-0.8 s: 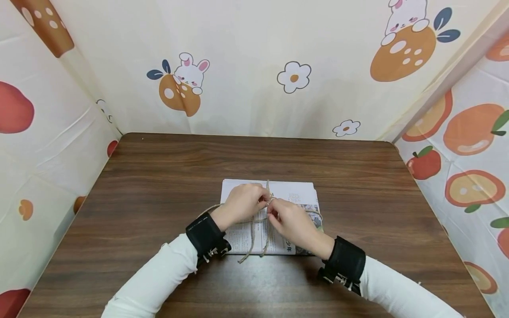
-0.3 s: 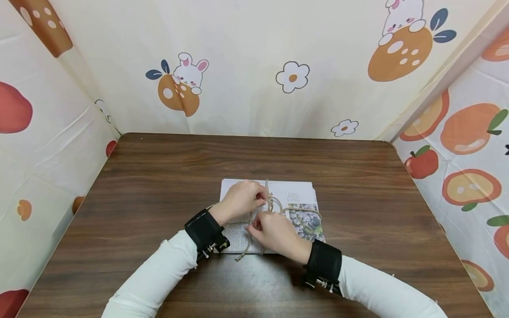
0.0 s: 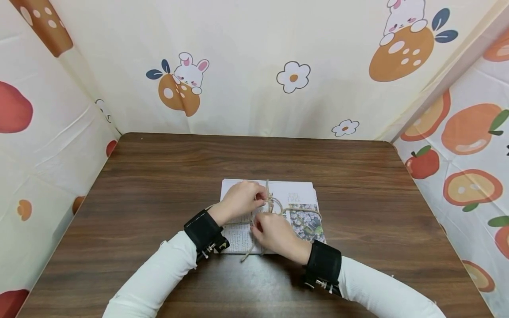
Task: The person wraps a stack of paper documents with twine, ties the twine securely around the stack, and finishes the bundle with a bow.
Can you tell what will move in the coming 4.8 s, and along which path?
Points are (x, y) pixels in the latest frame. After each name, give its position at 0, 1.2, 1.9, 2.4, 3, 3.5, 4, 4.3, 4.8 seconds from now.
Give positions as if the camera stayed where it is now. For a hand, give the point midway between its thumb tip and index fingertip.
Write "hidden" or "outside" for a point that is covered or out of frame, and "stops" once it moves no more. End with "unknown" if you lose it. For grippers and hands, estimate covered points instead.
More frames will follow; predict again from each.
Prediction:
left hand: (264, 204) (255, 212) (255, 219) (257, 220) (258, 211) (265, 204) (269, 209) (272, 210) (278, 214)
right hand: (255, 231) (302, 225) (312, 220) (287, 223) (283, 227) (284, 228) (288, 221) (288, 217) (284, 215)

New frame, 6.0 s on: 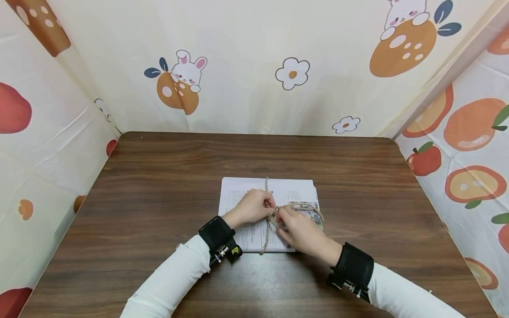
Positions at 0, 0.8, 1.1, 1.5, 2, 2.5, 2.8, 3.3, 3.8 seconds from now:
left hand: (273, 212) (262, 208) (253, 210) (246, 212) (245, 210) (252, 202) (252, 202) (244, 206) (243, 208)
right hand: (279, 226) (289, 208) (291, 209) (293, 208) (294, 208) (285, 212) (286, 214) (295, 204) (300, 200)

